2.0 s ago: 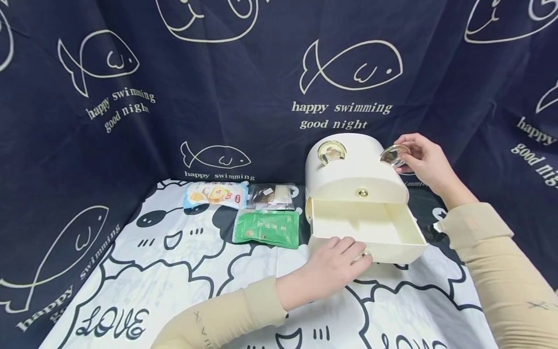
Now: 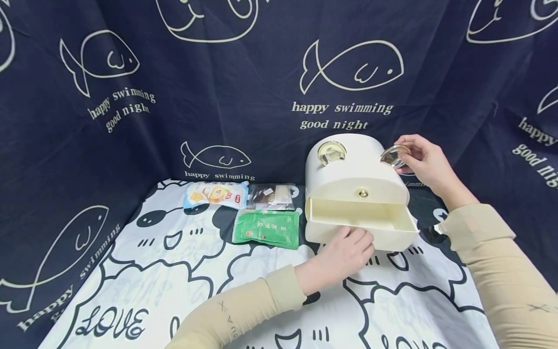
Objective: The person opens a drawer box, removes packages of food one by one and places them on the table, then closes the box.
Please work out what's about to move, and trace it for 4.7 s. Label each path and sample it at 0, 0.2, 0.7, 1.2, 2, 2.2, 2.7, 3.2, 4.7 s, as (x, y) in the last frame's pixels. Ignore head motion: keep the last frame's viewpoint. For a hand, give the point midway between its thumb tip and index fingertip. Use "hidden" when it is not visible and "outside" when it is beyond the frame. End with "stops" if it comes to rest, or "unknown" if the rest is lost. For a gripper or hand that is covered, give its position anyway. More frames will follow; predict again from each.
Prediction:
white middle drawer with gold knob: (361, 224) (360, 222) (359, 219) (358, 216) (357, 214) stops
left hand: (373, 248) (373, 242) (372, 233) (372, 227) (370, 220) (370, 220) (369, 219) (368, 217) (362, 238)

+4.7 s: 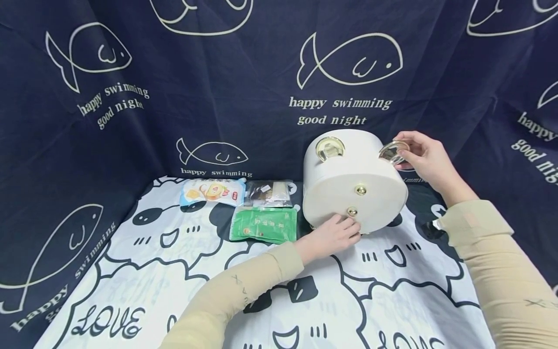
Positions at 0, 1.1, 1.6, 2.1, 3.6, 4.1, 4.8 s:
white bottom drawer with gold knob: (364, 227) (358, 227) (358, 226) (353, 228) (353, 237) (355, 240) (356, 246)
left hand: (360, 236) (360, 236) (359, 238) (359, 241) (365, 261) (366, 266) (369, 280)

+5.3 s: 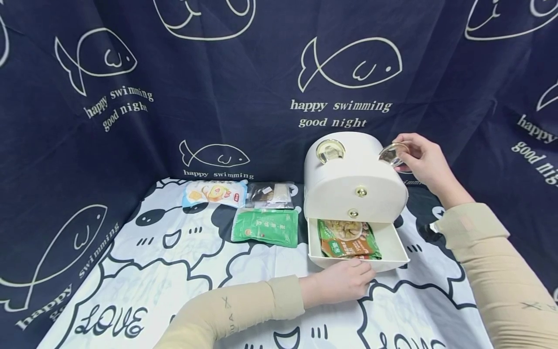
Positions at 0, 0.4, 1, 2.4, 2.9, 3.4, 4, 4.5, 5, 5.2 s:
left hand: (370, 282) (370, 289) (370, 282) (357, 254) (358, 255) (357, 247) (363, 245) (364, 244) (363, 239) (362, 238)

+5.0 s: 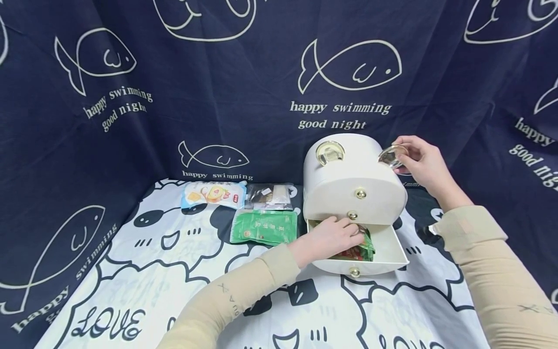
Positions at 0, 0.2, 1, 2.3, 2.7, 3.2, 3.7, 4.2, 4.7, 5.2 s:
green and orange-brown food packet: (358, 238) (358, 239) (356, 240) (347, 238) (332, 230) (302, 215) (270, 206) (245, 204) (223, 203) (211, 204)
left hand: (362, 241) (362, 239) (359, 239) (341, 234) (325, 227) (297, 219) (265, 213) (241, 210) (223, 213) (209, 215)

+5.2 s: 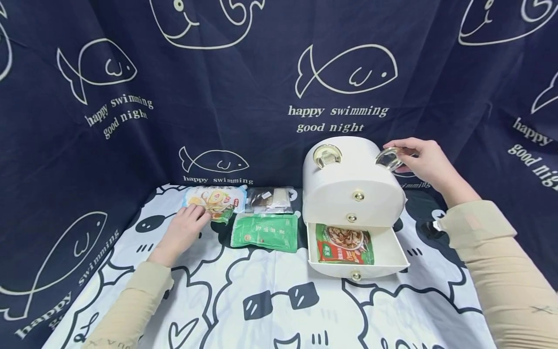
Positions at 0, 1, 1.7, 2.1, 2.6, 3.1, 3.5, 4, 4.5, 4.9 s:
green and orange-brown food packet: (210, 208) (206, 221) (206, 225) (207, 227) (208, 227) (209, 228) (199, 229) stops
left hand: (209, 219) (208, 225) (212, 232) (210, 232) (209, 233) (207, 243) (217, 239) (234, 235) (248, 233) (260, 235)

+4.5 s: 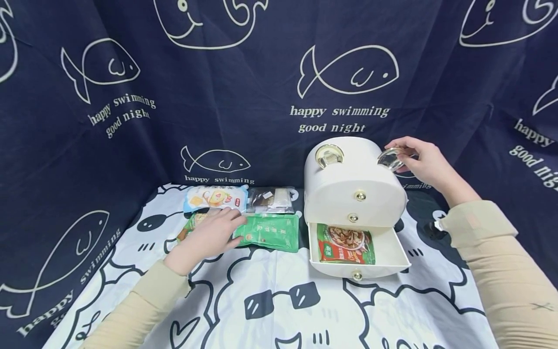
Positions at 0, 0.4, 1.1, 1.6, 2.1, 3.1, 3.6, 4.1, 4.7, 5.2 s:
left hand: (250, 232) (262, 234) (287, 237) (304, 239) (322, 242) (337, 253) (343, 254) (346, 254) (362, 254) (364, 254)

